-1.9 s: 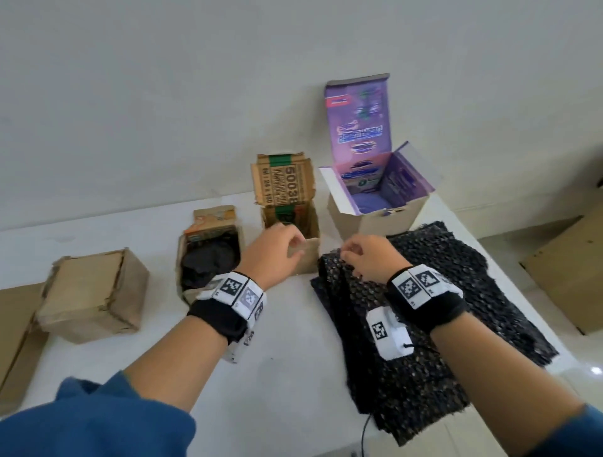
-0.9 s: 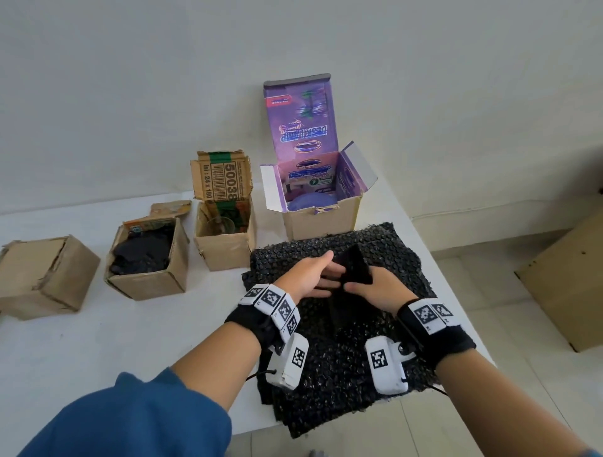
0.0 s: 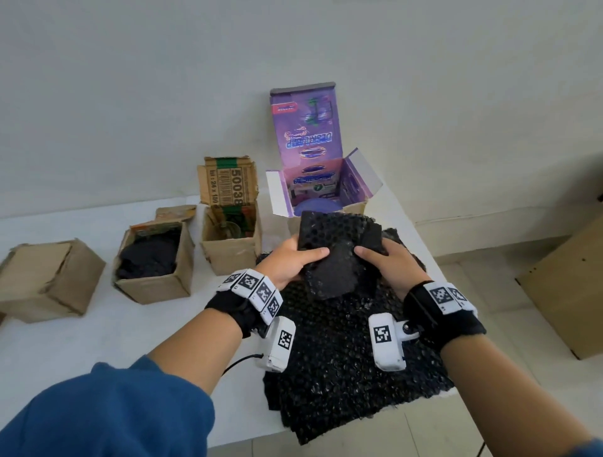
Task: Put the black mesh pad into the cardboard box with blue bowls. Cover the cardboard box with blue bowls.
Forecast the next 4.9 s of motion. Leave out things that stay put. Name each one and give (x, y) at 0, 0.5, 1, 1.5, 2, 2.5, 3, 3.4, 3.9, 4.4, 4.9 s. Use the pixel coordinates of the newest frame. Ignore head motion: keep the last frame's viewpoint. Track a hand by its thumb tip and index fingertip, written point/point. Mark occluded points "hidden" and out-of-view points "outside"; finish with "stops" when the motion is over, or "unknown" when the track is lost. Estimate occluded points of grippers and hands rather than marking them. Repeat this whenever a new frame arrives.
black mesh pad: (338, 254) (203, 245) (148, 245) (162, 249) (170, 250) (175, 253) (167, 252) (169, 254) (166, 257) (165, 256) (157, 253)
left hand: (328, 248)/(326, 240) (186, 238)/(175, 229) (136, 252)/(123, 216) (155, 261)/(164, 234) (176, 263)/(179, 236) (178, 270)/(180, 244) (166, 259)/(172, 234) (161, 273)/(173, 244) (148, 275)/(175, 235) (147, 267)/(174, 231) (136, 220)/(136, 218)
right hand: (350, 249)/(351, 246) (218, 236)/(236, 220) (162, 239)/(171, 226) (171, 249)/(186, 234) (181, 257)/(177, 236) (179, 258)/(183, 237) (177, 259)/(182, 237) (179, 258)/(183, 238) (179, 258)/(180, 230) (177, 257)/(180, 237) (182, 260)/(188, 242)

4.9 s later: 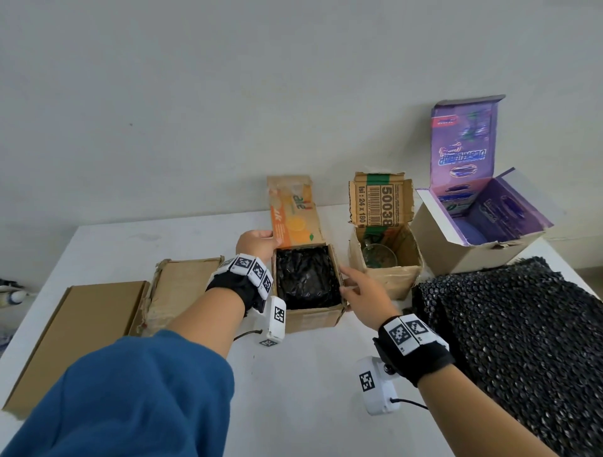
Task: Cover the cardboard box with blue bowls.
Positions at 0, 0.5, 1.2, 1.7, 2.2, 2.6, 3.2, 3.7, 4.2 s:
small cardboard box with orange-lined lid: (308, 287) (311, 290) (306, 301) (295, 270) (298, 249) (298, 244) stops
left hand: (283, 238)/(276, 235) (272, 242)/(282, 252) (284, 292)/(279, 285) (272, 240)/(261, 240) (277, 235)/(279, 217) (277, 230)/(278, 213) (284, 232)/(279, 212) stops
right hand: (341, 287)/(338, 265) (376, 249)/(342, 279) (332, 297)/(348, 297) (317, 245)/(319, 236) (331, 234)/(334, 250) (298, 257)/(299, 269) (301, 259)/(299, 269) (300, 252)/(317, 257) (301, 263)/(323, 243)

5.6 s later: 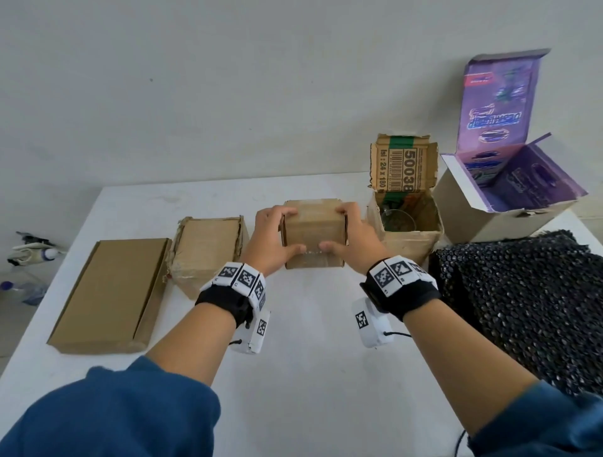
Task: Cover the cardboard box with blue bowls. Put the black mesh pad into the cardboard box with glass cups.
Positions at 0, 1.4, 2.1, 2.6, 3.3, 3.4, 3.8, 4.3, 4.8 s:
small cardboard box with orange-lined lid: (314, 234) (288, 248) stops
black mesh pad: hidden hidden (520, 317) outside outside outside outside (488, 217) (433, 184)
left hand: (306, 246)/(295, 211) (514, 302)/(503, 297) (499, 285)/(491, 291) outside outside/(598, 273) outside (565, 239)/(571, 199) (456, 207)/(438, 201) (436, 177)/(419, 174)
right hand: (321, 244)/(337, 212) (584, 292)/(594, 291) (562, 312)/(565, 301) outside/(581, 278) outside outside outside (498, 204)/(508, 197) (435, 184)/(428, 172)

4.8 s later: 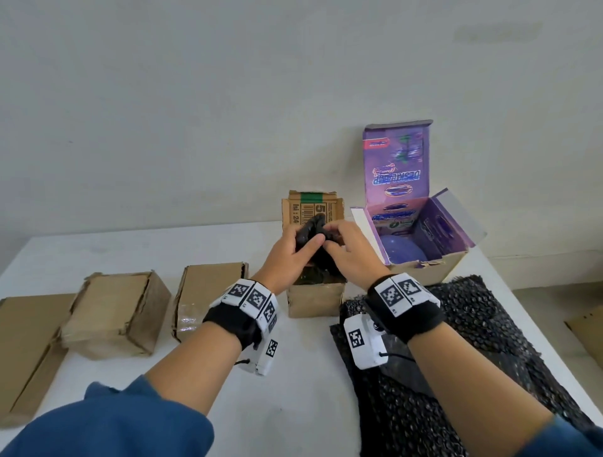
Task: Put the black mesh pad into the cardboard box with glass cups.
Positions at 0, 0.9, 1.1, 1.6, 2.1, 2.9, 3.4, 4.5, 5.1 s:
black mesh pad: (317, 243) (328, 260) (331, 261) (331, 264) (343, 269) (371, 279) (371, 279) hidden hidden
black mesh pad: (438, 363) (438, 363) (438, 363) (438, 363) (438, 363) (460, 354) (480, 308) (309, 248) (305, 256)
left hand: (321, 236)/(312, 231) (335, 254)/(325, 241) (334, 256)/(325, 263) (331, 272)/(330, 255) (367, 278)/(366, 275) (426, 311)/(421, 324) (442, 272)/(422, 253) (303, 234)/(299, 220) (301, 252)/(289, 240)
right hand: (325, 241)/(321, 228) (343, 277)/(335, 263) (344, 276)/(339, 258) (343, 277)/(337, 258) (382, 285)/(377, 284) (449, 348)/(448, 321) (471, 293)/(486, 292) (322, 256)/(333, 234) (314, 255)/(316, 242)

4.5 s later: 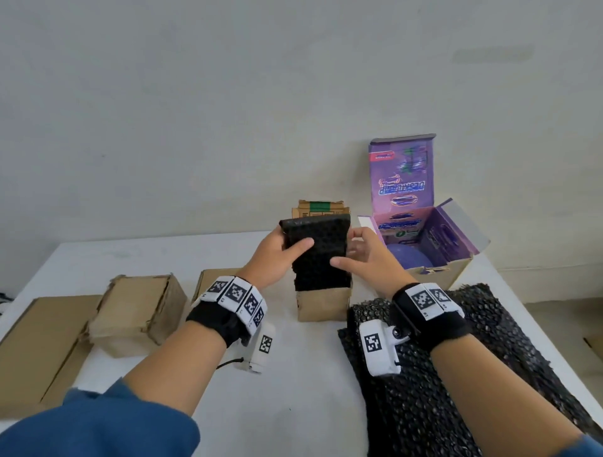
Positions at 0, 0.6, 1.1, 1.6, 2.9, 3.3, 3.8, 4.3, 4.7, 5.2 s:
black mesh pad: (318, 251) (311, 257) (323, 267) (319, 269) (321, 266) stops
black mesh pad: hidden hidden hidden hidden hidden hidden hidden (435, 389) (489, 385) (495, 379)
left hand: (312, 239)/(308, 226) (310, 257)/(299, 245) (318, 287)/(311, 257) (318, 286)/(313, 258) (326, 295)/(313, 263) (328, 301)/(310, 269) (401, 329)/(388, 322) (403, 353)/(395, 367) (480, 320)/(481, 331) (486, 360)/(451, 342)
right hand: (330, 260)/(340, 239) (323, 259)/(324, 247) (343, 267)/(330, 258) (338, 261)/(330, 255) (334, 276)/(323, 258) (346, 287)/(331, 275) (455, 351)/(454, 338) (466, 375)/(467, 358) (500, 322)/(477, 344) (511, 360)/(518, 353)

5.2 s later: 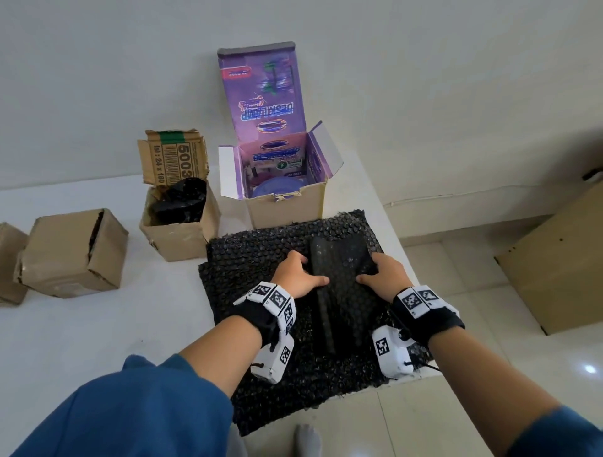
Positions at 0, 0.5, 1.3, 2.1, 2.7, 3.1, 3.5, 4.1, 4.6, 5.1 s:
black mesh pad: (343, 294) (297, 225) (167, 188) (177, 206) (176, 208) (168, 209) (177, 206) stops
left hand: (330, 278)/(308, 265) (276, 213)/(255, 194) (136, 184)/(129, 168) (176, 215)/(181, 185) (161, 218)/(164, 190) (158, 221)/(163, 193) (158, 219)/(163, 198) (157, 219)/(164, 199) (223, 274)/(220, 274) (252, 266)/(247, 278)
right hand: (355, 276)/(364, 269) (315, 232)/(339, 191) (177, 162)/(189, 158) (180, 204)/(189, 189) (186, 218)/(181, 189) (167, 225)/(168, 194) (183, 213)/(175, 189) (180, 222)/(172, 198) (275, 268)/(285, 261) (285, 272)/(304, 291)

